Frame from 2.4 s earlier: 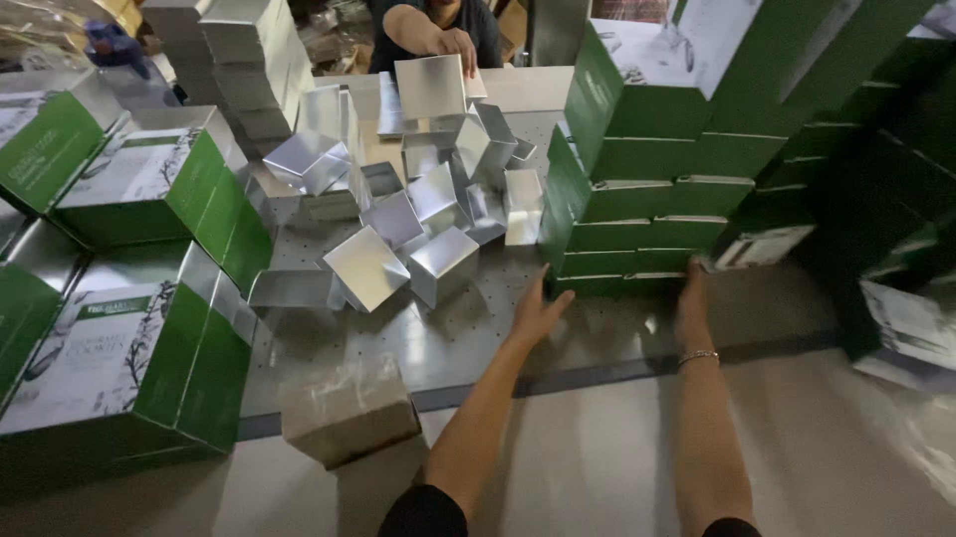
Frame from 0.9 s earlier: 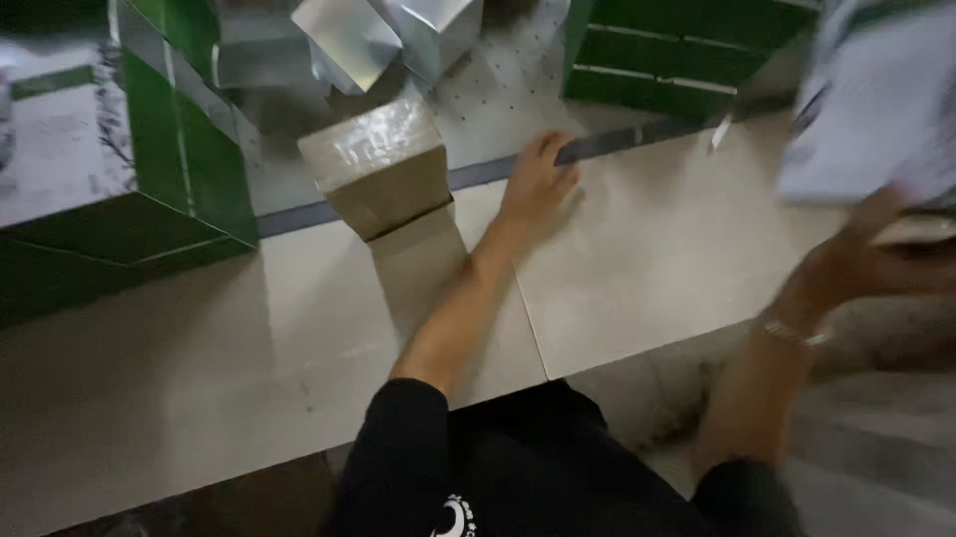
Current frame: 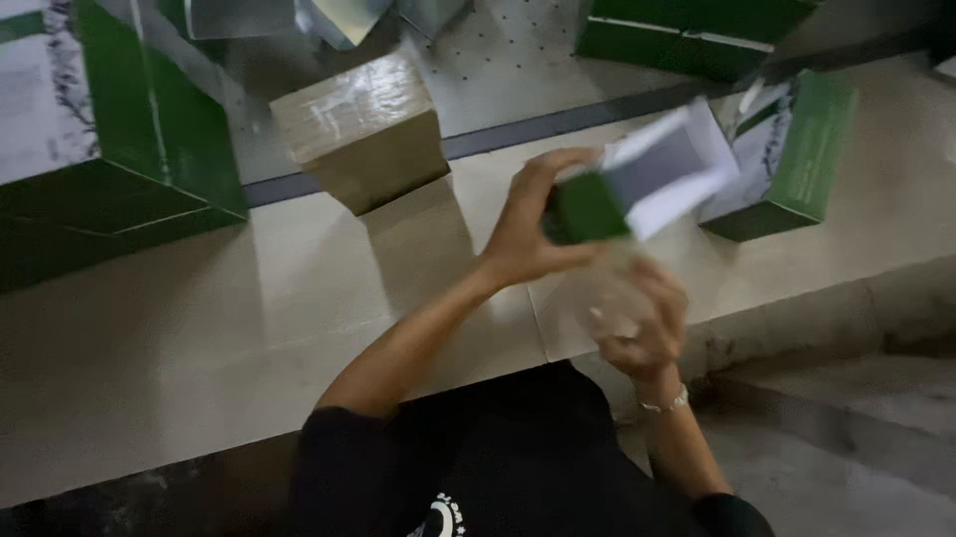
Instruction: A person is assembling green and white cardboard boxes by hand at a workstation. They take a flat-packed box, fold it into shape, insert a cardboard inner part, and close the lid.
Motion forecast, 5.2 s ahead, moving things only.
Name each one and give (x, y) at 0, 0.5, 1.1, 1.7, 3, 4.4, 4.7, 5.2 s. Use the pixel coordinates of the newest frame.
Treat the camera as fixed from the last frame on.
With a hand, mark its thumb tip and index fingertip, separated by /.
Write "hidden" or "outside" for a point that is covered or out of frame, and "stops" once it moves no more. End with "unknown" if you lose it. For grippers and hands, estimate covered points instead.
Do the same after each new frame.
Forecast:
green and white cookie box: (639, 179) (552, 243) (541, 232) (541, 234) (542, 238) (525, 240) stops
left hand: (609, 263)/(593, 164) (550, 302)/(539, 249) (538, 282)/(538, 244) (541, 292)/(541, 244) (530, 319)/(556, 139) (521, 299)/(539, 126) (524, 302)/(544, 131) (507, 306)/(525, 135)
right hand: (594, 313)/(612, 302) (542, 313)/(544, 304) (546, 315)/(550, 313) (535, 314)/(527, 294) (535, 316)/(539, 273) (521, 293)/(527, 282) (521, 287)/(528, 276) (529, 298)/(527, 282)

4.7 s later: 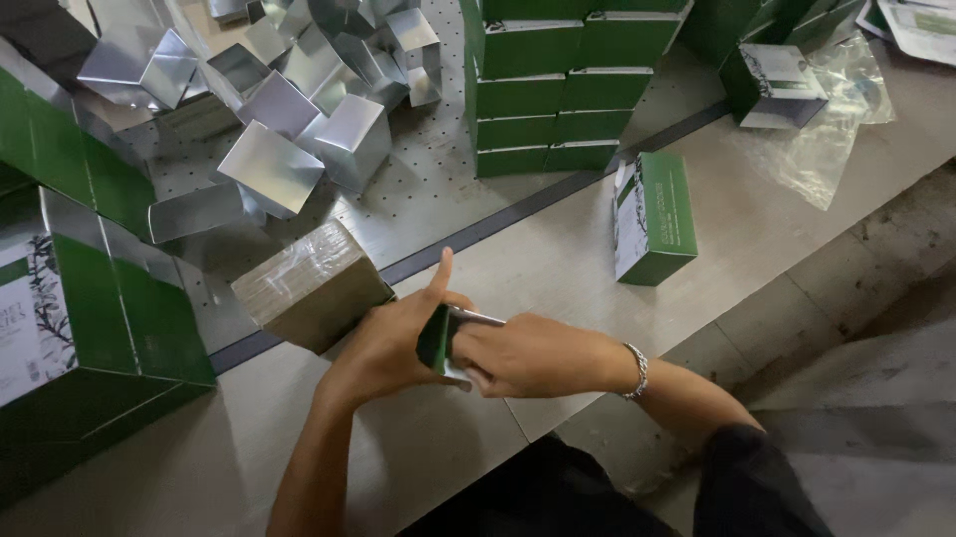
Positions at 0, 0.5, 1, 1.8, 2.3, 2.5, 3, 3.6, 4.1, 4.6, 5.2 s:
green and white cookie box: (463, 342) (465, 340) (476, 335) (513, 305) (488, 281) (488, 281) (476, 279) (480, 295) (481, 333) stops
left hand: (478, 391)/(454, 251) (465, 399)/(441, 257) (456, 381)/(441, 266) (495, 328)/(484, 284) (460, 307)/(472, 289) (462, 312)/(468, 295) (454, 304)/(458, 280) (466, 343)/(474, 287) (484, 395)/(477, 295) (493, 396)/(485, 307) (490, 392)/(482, 305)
right hand: (473, 379)/(478, 368) (478, 387)/(472, 373) (637, 436)/(613, 380) (503, 377)/(513, 380) (501, 363)/(514, 349) (500, 366)/(512, 353) (495, 356)/(510, 351) (513, 369)/(515, 353) (528, 401)/(526, 388) (530, 398)/(544, 384) (519, 407)/(527, 388)

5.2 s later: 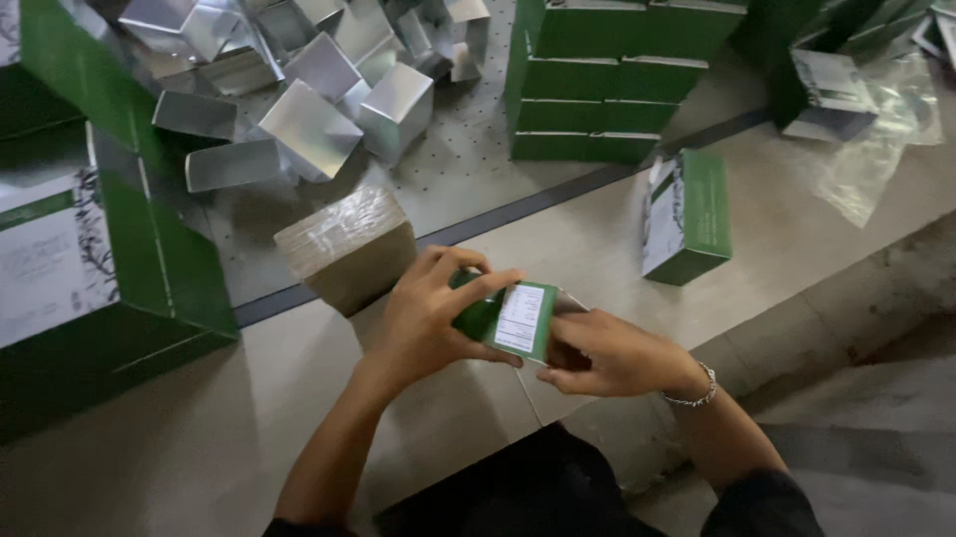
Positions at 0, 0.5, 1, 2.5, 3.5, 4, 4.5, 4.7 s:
green and white cookie box: (515, 316) (506, 310) (517, 324) (602, 191) (291, 133) (330, 154) (364, 140) (367, 159)
left hand: (517, 368)/(520, 280) (510, 372)/(510, 278) (512, 378)/(514, 280) (489, 357)/(513, 290) (269, 203)/(209, 159) (304, 264)/(232, 200) (316, 259)/(277, 199) (326, 271)/(276, 210)
right hand: (543, 387)/(552, 369) (539, 371)/(540, 357) (554, 360)/(554, 352) (590, 301)/(676, 238) (322, 177)/(335, 141) (407, 206)/(401, 145) (419, 213)/(413, 181) (412, 243)/(413, 196)

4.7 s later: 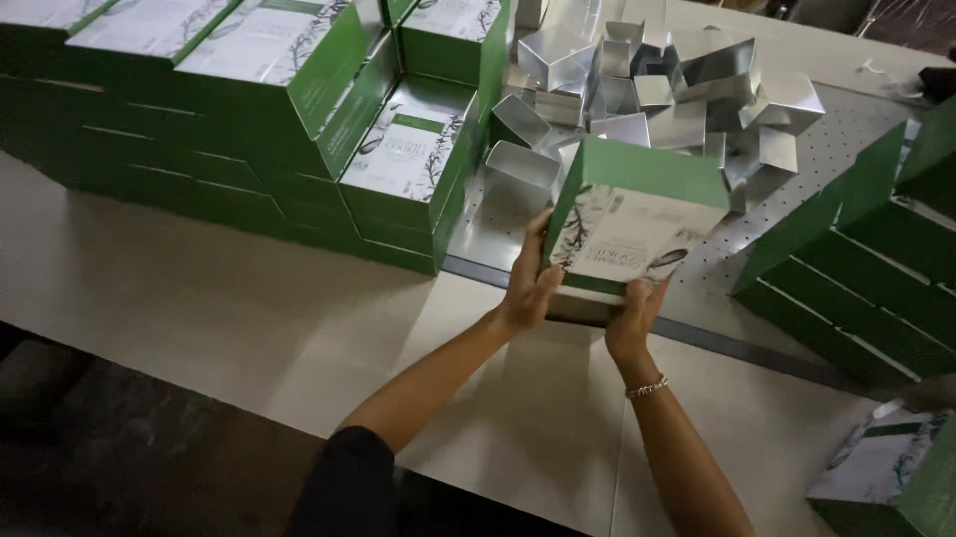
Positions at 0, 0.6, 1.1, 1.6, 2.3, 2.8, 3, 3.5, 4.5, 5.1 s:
green and white cookie box: (635, 216) (601, 264) (607, 270) (611, 273) (607, 268) (597, 267) (595, 266) (588, 264) (588, 255) (599, 266)
left hand: (565, 273)/(560, 211) (557, 332)/(545, 292) (569, 341)/(552, 286) (570, 338)/(551, 281) (572, 327)/(558, 285) (576, 328)/(535, 267) (580, 335)/(547, 267) (561, 322)/(543, 268) (561, 322)/(542, 269) (555, 308)/(545, 274)
right hand: (605, 299)/(632, 264) (604, 321)/(632, 271) (600, 326)/(616, 292) (622, 331)/(612, 303) (611, 319)/(616, 319) (593, 323)/(607, 292) (598, 324)/(608, 287) (592, 324)/(595, 293) (596, 320)/(597, 292) (622, 331)/(599, 343)

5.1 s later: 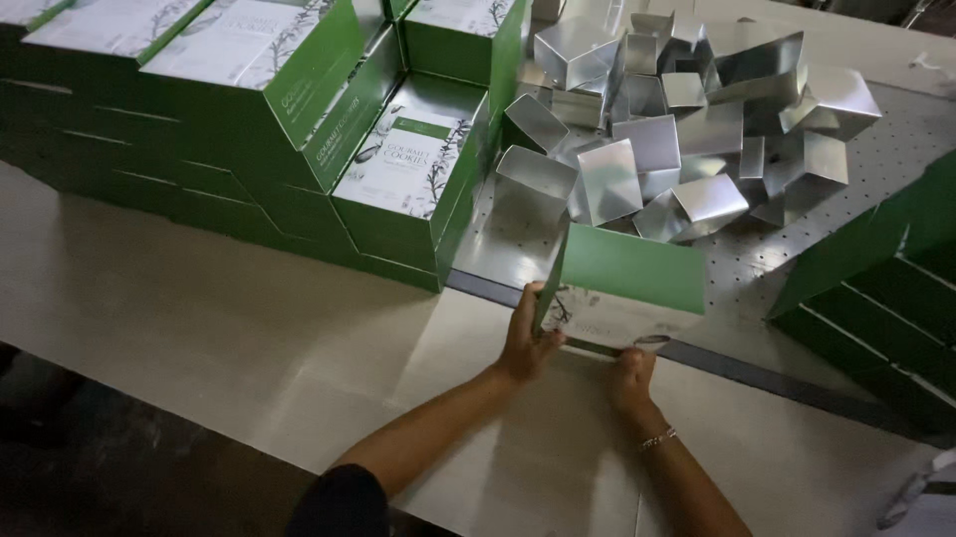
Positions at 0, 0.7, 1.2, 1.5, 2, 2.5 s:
green and white cookie box: (620, 291) (637, 304) (655, 315) (653, 320) stops
left hand: (571, 342)/(560, 302) (589, 374)/(576, 316) (587, 382)/(582, 320) stops
right hand: (643, 360)/(617, 370) (644, 359)/(670, 338) (676, 362)/(736, 319) (662, 372)/(742, 324) (673, 375)/(744, 329) (661, 370)/(746, 325)

